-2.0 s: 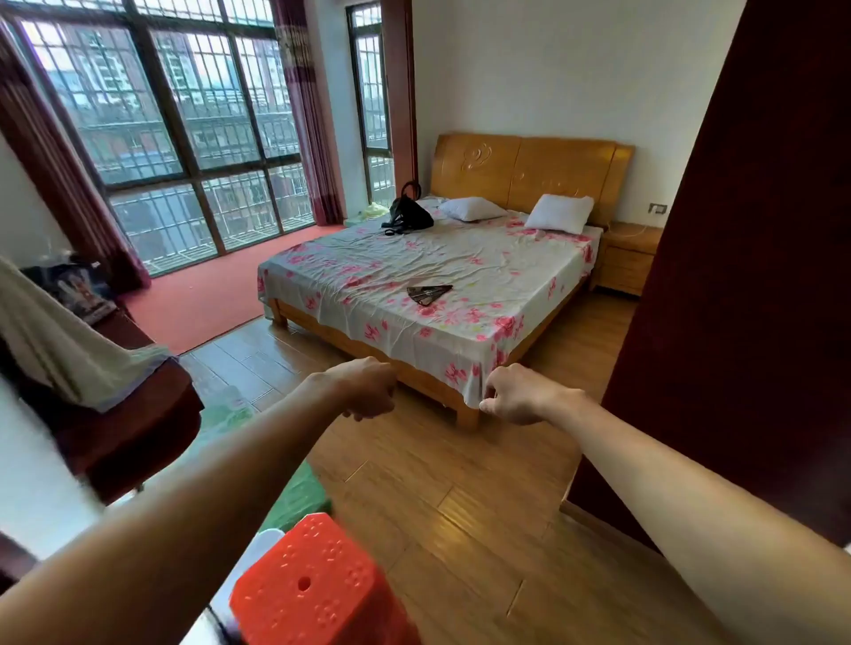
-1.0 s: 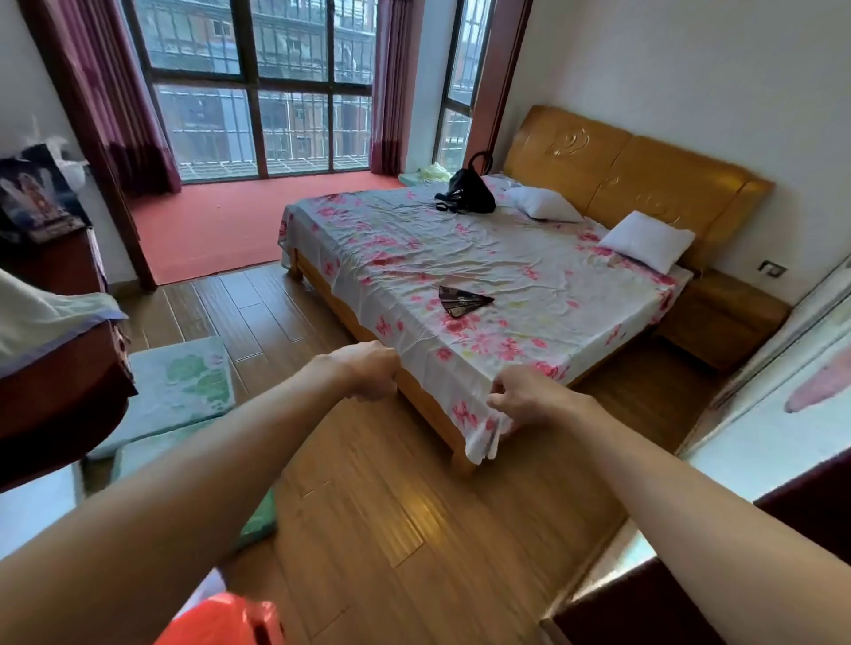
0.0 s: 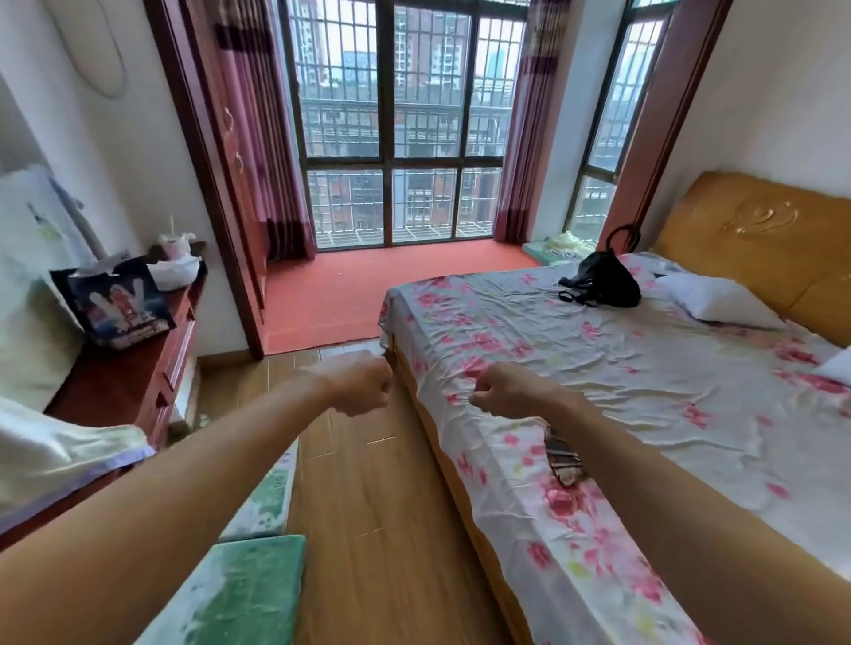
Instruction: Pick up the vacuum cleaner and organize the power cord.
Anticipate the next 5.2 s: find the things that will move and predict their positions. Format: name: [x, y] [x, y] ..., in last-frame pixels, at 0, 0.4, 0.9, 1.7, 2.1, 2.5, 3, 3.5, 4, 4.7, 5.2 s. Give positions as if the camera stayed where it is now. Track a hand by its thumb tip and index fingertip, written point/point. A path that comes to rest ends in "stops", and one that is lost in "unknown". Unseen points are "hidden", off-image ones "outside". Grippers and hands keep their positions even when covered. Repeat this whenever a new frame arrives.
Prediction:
left hand: [385, 391]/[378, 400] [371, 321]/[368, 327] [370, 238]/[367, 245] [360, 203]/[358, 209] [352, 191]/[349, 196] [351, 181]/[350, 186] [355, 166]/[354, 170] [373, 171]/[372, 174] [417, 175]/[416, 178] [477, 172]/[475, 176] [508, 172]/[506, 175]
right hand: [468, 393]/[480, 406] [428, 323]/[437, 328] [414, 242]/[425, 250] [392, 210]/[400, 213] [384, 197]/[391, 199] [381, 188]/[387, 192] [380, 174]/[384, 178] [402, 176]/[405, 180] [435, 177]/[435, 176] [489, 175]/[489, 176] [518, 176]/[517, 175]

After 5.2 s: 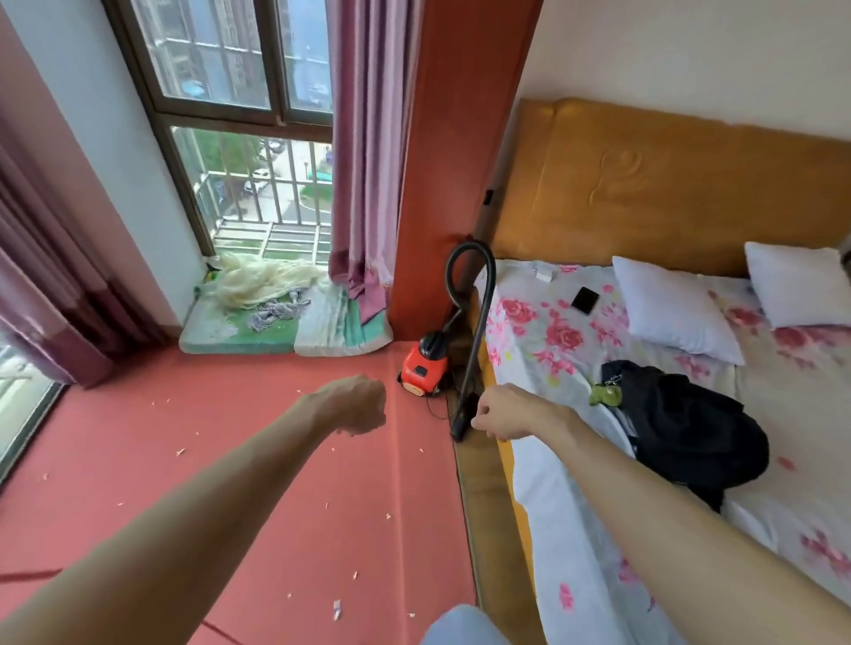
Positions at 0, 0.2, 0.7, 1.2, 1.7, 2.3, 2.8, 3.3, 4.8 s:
black power cord with plug: [439, 403] [439, 403] [439, 403] [439, 403] [439, 403] [439, 403] [439, 403] [439, 403] [420, 386]
left hand: [366, 411]/[361, 425] [371, 374]/[366, 387] [380, 274]/[376, 283] [412, 241]/[411, 252] [422, 243]/[423, 254] [437, 294]/[439, 299] [436, 366]/[438, 362] [444, 389]/[448, 386] [432, 354]/[427, 356]
right hand: [478, 419]/[496, 430] [464, 380]/[478, 388] [443, 283]/[456, 282] [468, 257]/[474, 256] [468, 250]/[474, 249] [468, 302]/[472, 305] [452, 368]/[450, 371] [441, 387]/[446, 388] [442, 359]/[433, 355]

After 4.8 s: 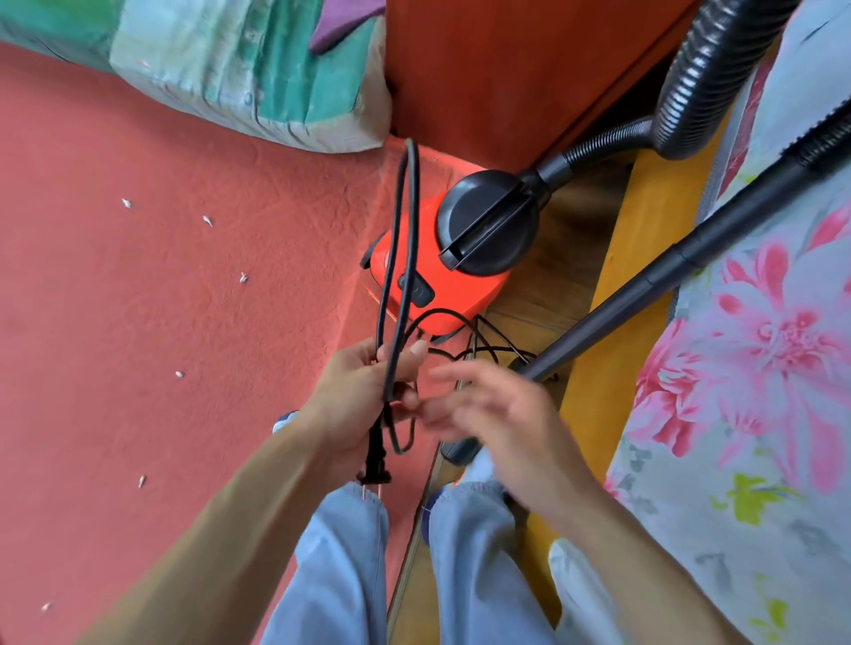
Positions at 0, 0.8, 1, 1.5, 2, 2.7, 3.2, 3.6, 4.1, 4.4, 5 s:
red and black canister vacuum cleaner: [455, 249] [455, 249] [455, 249] [455, 249] [455, 249] [455, 249] [455, 249] [455, 249] [455, 249] [471, 266] [368, 374]
black vacuum wand with hose: [645, 287] [645, 287] [645, 287] [645, 287] [645, 287] [645, 287] [645, 287] [645, 287] [645, 287] [633, 275] [503, 196]
black power cord with plug: [399, 332] [259, 330] [258, 313] [374, 282] [420, 324] [414, 334] [390, 339] [409, 255] [454, 224] [452, 239] [371, 361]
left hand: [429, 346]/[399, 365] [296, 350]/[335, 329] [299, 325]/[322, 286] [315, 336]/[317, 344] [382, 352]/[351, 322] [415, 313]/[452, 347] [427, 370]/[415, 355] [421, 265]/[429, 264] [494, 228]/[484, 219] [484, 245]/[486, 246] [347, 325]/[338, 328]
right hand: [455, 406]/[425, 373] [376, 337]/[412, 273] [378, 314]/[402, 269] [394, 217]/[376, 258] [362, 301]/[366, 316] [398, 313]/[410, 302] [379, 251]/[361, 321] [504, 262]/[494, 263] [591, 309]/[601, 312] [566, 304]/[604, 305] [474, 246]/[498, 215]

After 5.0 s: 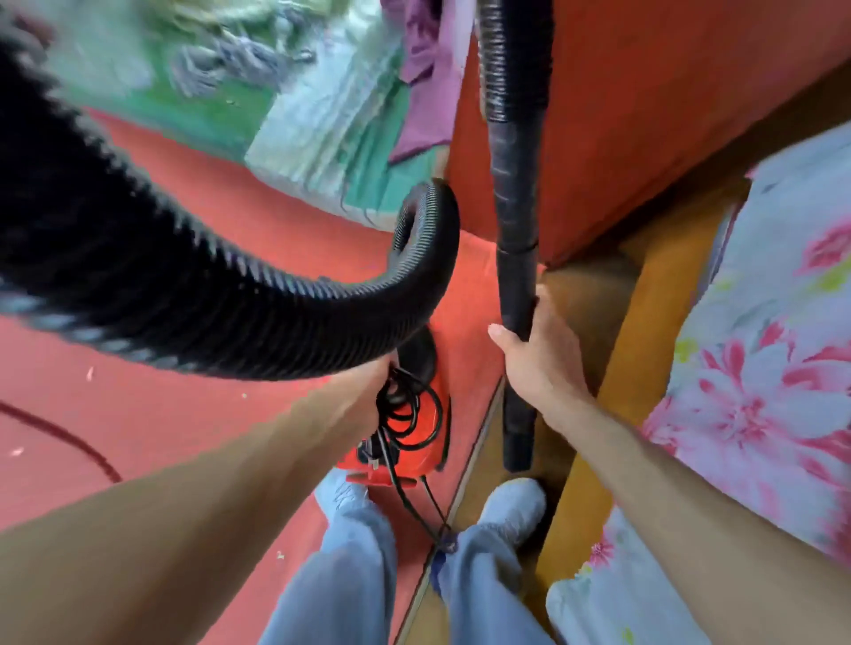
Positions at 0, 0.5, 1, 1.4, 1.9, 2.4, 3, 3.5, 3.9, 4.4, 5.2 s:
red and black canister vacuum cleaner: [403, 412] [157, 469] outside hidden hidden hidden hidden hidden hidden hidden hidden
black power cord with plug: [403, 406] outside hidden hidden hidden hidden hidden hidden hidden hidden hidden
left hand: [393, 370]/[388, 371] outside unknown
right hand: [494, 319]/[513, 298] outside unknown

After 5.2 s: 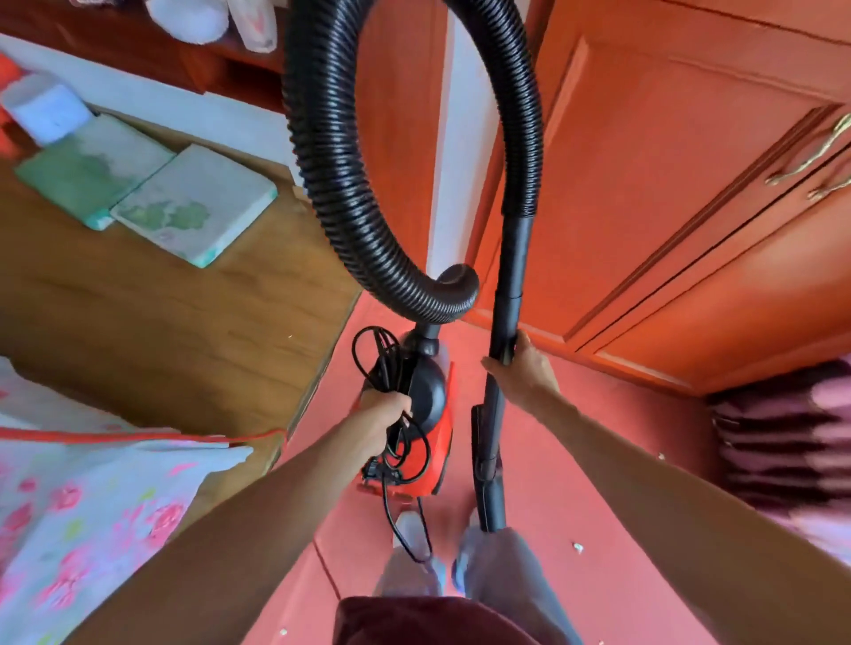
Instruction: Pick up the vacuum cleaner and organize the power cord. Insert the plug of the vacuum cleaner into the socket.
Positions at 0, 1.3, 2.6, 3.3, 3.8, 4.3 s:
red and black canister vacuum cleaner: [410, 419] [397, 321] [441, 382] stops
black vacuum wand with hose: [504, 339] [453, 395] [439, 467] stops
black power cord with plug: [392, 415] [415, 309] [467, 377] [424, 332] [374, 325] [329, 325]
left hand: [413, 412]/[407, 409] [390, 310]/[394, 311] [453, 363]/[458, 366] [407, 335]/[417, 339] [369, 316]/[378, 319] [325, 291]/[332, 291]
right hand: [484, 360]/[505, 350] [476, 380]/[481, 384] [408, 444]/[404, 444] [412, 362]/[425, 360] [401, 336]/[387, 335] [404, 330]/[394, 326]

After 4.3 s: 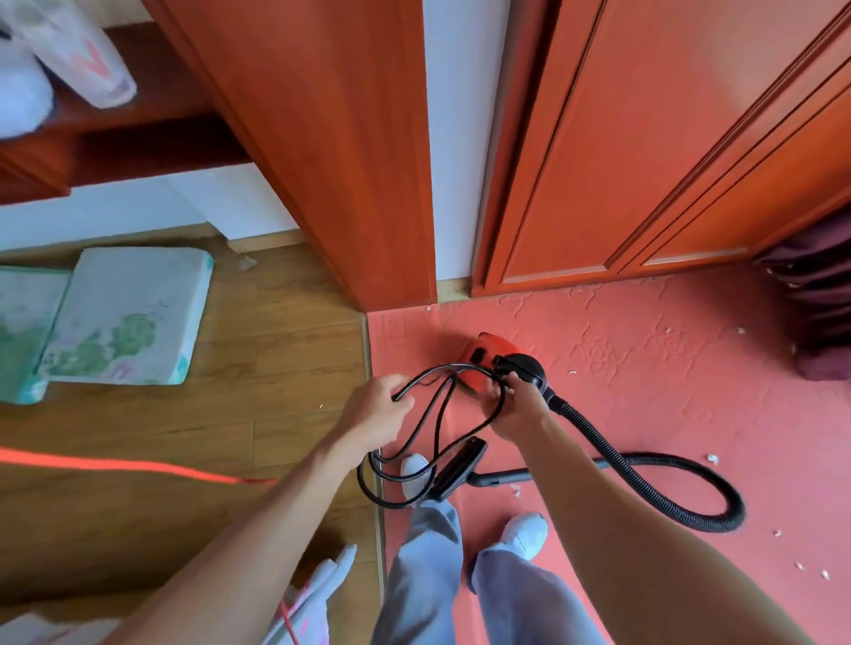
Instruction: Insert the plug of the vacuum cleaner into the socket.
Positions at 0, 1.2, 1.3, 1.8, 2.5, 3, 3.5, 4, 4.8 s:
black power cord with plug: [428, 426] [613, 272] [636, 256] outside [277, 143] [197, 140] outside outside outside
left hand: [411, 393]/[417, 387] outside/[593, 47] outside unknown
right hand: [506, 375]/[498, 379] [686, 334]/[677, 329] [701, 316]/[687, 313] [731, 250]/[695, 265] [621, 137]/[609, 136] outside outside outside outside

